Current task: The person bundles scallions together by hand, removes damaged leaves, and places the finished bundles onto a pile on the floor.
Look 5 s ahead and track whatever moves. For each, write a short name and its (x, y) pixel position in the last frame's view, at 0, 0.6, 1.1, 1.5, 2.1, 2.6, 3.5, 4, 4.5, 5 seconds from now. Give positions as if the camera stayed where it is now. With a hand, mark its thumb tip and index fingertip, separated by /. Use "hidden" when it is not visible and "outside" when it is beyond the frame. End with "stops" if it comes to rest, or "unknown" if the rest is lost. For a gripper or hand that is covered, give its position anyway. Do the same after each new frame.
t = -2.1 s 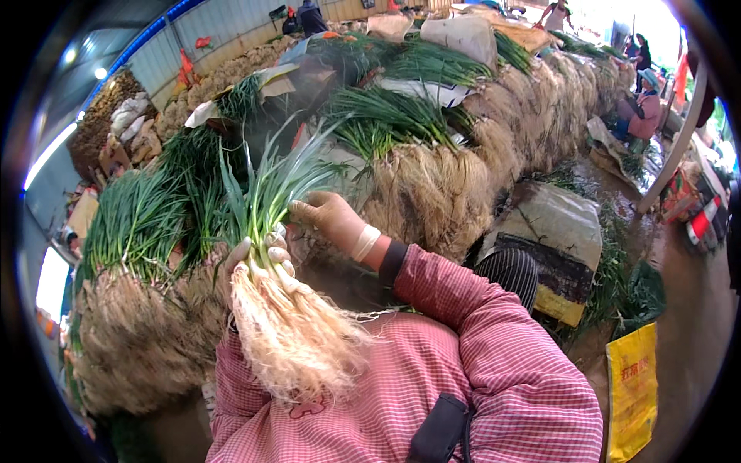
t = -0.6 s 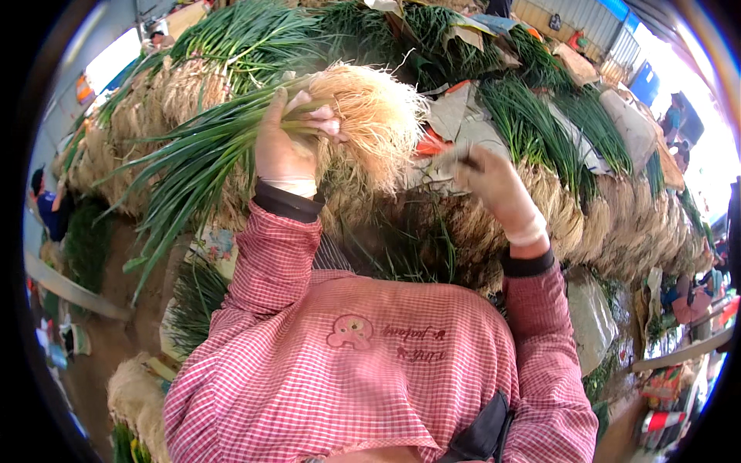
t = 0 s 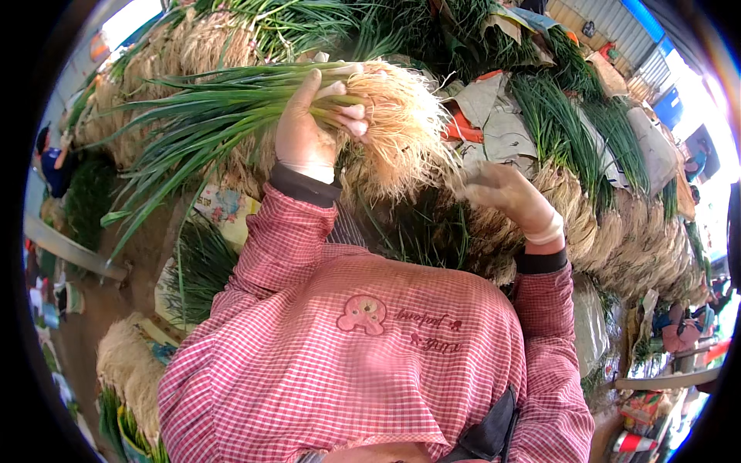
bunch of scallions with long roots: (284, 98) (154, 181) (235, 279) (241, 279) (229, 269) (243, 263) stops
left hand: (312, 73)/(342, 84) (185, 150)/(200, 151) (247, 277)/(254, 281) (254, 282)/(254, 296) (232, 278)/(233, 280) (229, 239)/(220, 250) (219, 242)/(216, 248) (216, 241)/(216, 243) (215, 242)/(217, 241) (221, 240)/(222, 242)
right hand: (467, 185)/(460, 180) (434, 226)/(438, 223) (451, 226)/(454, 216) (460, 237)/(462, 227) (492, 280)/(500, 281) (475, 276)/(484, 278) (449, 257)/(456, 258) (452, 264)/(458, 265) (453, 268)/(458, 269) (448, 272)/(452, 274)

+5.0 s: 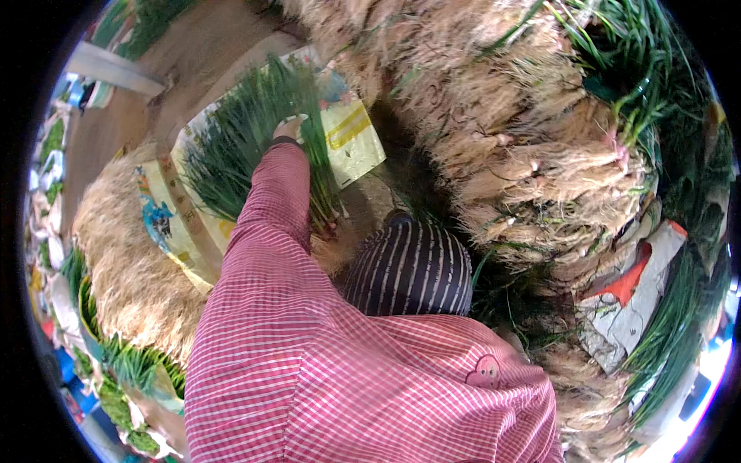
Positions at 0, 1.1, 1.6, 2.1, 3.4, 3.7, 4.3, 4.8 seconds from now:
bunch of scallions with pink bulbs: hidden hidden (641, 309) (616, 311) (595, 300) (591, 299) (632, 236) (596, 235)
left hand: (301, 114)/(300, 115) (527, 319)/(547, 297) (556, 320)/(557, 313) (598, 308)/(598, 309) (581, 300)/(574, 314) (576, 298)/(564, 318) (618, 252)/(610, 267) (591, 259)/(589, 254)
right hand: (502, 327)/(502, 328) (591, 363)/(590, 365) (628, 323)/(635, 316) (598, 334)/(599, 333) (526, 310)/(518, 307) (577, 304)/(570, 294) (618, 254)/(620, 256) (565, 286)/(560, 274)

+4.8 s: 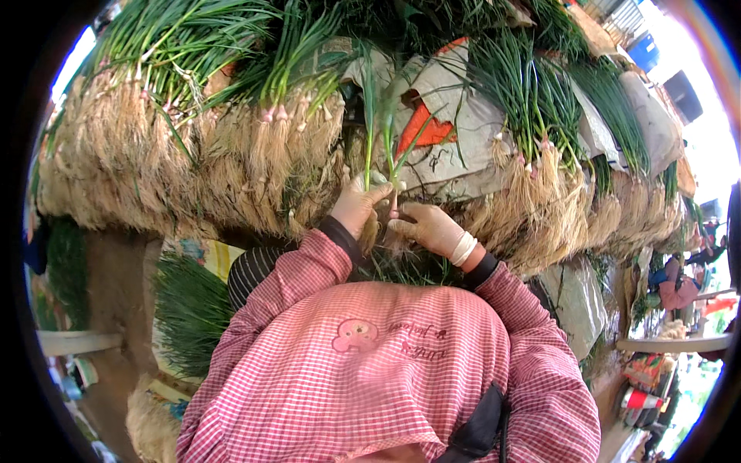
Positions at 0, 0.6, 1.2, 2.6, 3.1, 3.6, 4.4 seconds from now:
bunch of scallions with pink bulbs: (369, 162) (408, 171) (401, 184) (395, 193) (381, 186) (370, 182) (403, 176)
left hand: (387, 180)/(386, 178) (414, 198)/(422, 188) (418, 203)/(415, 195) (419, 219)/(415, 210) (399, 205)/(410, 196) (389, 203)/(391, 199) (425, 251)/(435, 236)
right hand: (394, 220)/(397, 213) (451, 210)/(452, 211) (419, 217)/(425, 212) (419, 198)/(414, 201) (450, 236)/(448, 239) (401, 217)/(408, 218) (431, 192)/(416, 191)

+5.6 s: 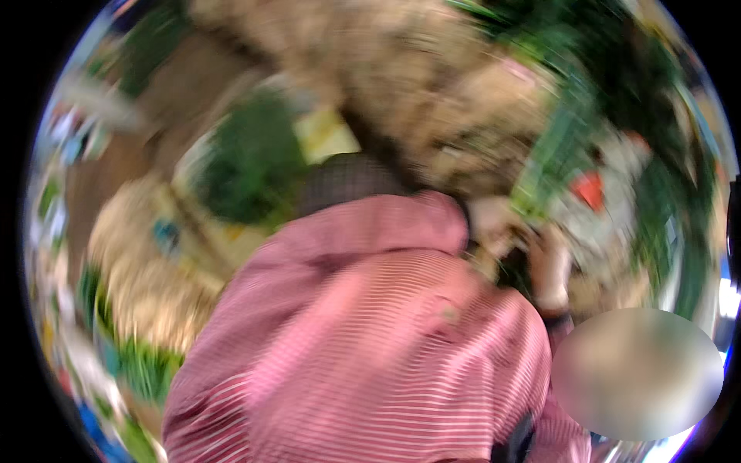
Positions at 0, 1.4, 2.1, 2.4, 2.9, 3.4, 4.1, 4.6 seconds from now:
bunch of scallions with pink bulbs: (535, 191) (543, 176) (532, 200) (534, 201) (536, 206) (537, 179) (542, 193) (530, 199)
left hand: (522, 246)/(536, 243) (545, 208)/(550, 203) (540, 225)/(540, 225) (538, 221)/(538, 229) (533, 222)/(539, 228) (542, 208)/(537, 205) (546, 228)/(549, 233) (537, 238)/(532, 242)
right hand: (531, 236)/(536, 237) (565, 228)/(562, 230) (553, 213)/(543, 209) (562, 229)/(556, 223) (536, 258)/(537, 238) (600, 256)/(599, 256) (550, 248)/(552, 242) (554, 210)/(543, 203)

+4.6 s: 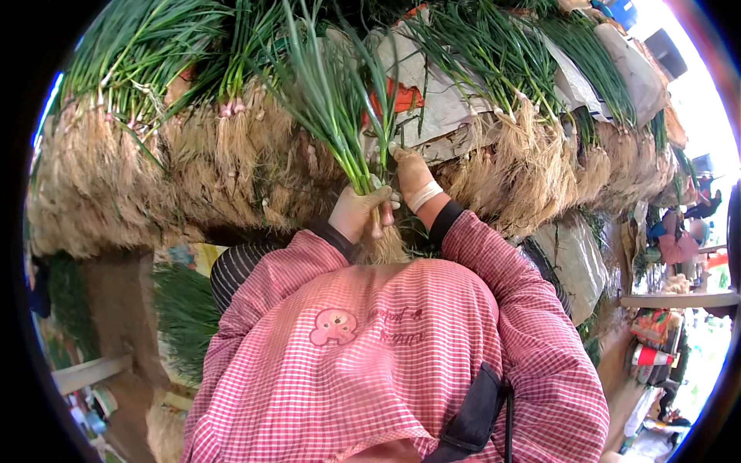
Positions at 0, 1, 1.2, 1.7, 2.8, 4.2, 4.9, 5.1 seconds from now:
bunch of scallions with pink bulbs: (357, 168) (342, 156) (349, 162) (352, 170) (339, 166) (340, 165) (333, 162) (334, 167)
left hand: (387, 191)/(390, 196) (367, 166)/(376, 164) (377, 181)/(385, 186) (374, 186)/(389, 191) (353, 182)/(371, 175) (367, 181)/(377, 186) (355, 183)/(371, 181) (359, 183)/(371, 194)
right hand: (390, 149)/(377, 154) (415, 170)/(411, 172) (390, 171)/(389, 181) (396, 153)/(381, 151) (458, 206)/(455, 201) (410, 154)/(405, 155) (402, 177)/(407, 175) (384, 186)/(393, 186)

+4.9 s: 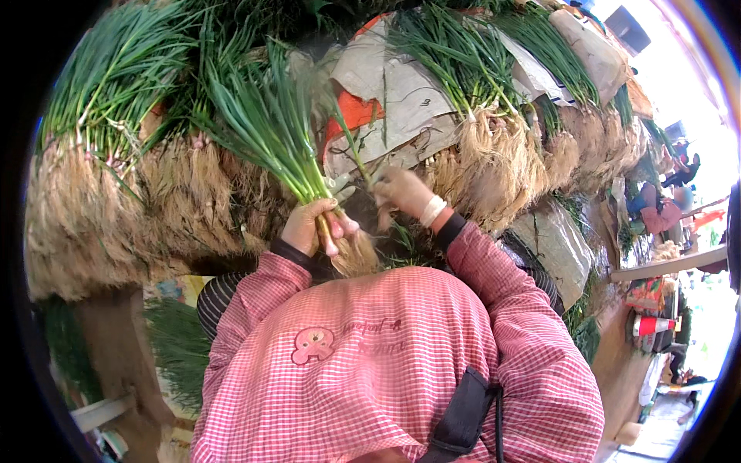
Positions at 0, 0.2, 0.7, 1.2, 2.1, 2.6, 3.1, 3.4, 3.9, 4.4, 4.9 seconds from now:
bunch of scallions with pink bulbs: (307, 179) (308, 184) (319, 190) (316, 197) (137, 90) (188, 111) (208, 196) (187, 239) (252, 242) (274, 232) (221, 245)
left hand: (330, 198)/(345, 194) (334, 198)/(346, 207) (340, 202)/(352, 202) (340, 221)/(358, 201) (159, 102)/(166, 95) (190, 121)/(194, 129) (228, 219)/(243, 183) (225, 284)/(220, 246) (286, 286)/(277, 272) (304, 270)/(304, 263) (239, 296)/(254, 272)
right hand: (375, 188)/(380, 185) (358, 198)/(367, 197) (353, 192)/(360, 189) (356, 206)/(338, 210) (245, 134)/(241, 124) (207, 135)/(213, 138) (247, 254)/(252, 239) (255, 304)/(251, 285) (245, 234)/(242, 213) (255, 164)/(262, 150) (350, 331)/(340, 326)

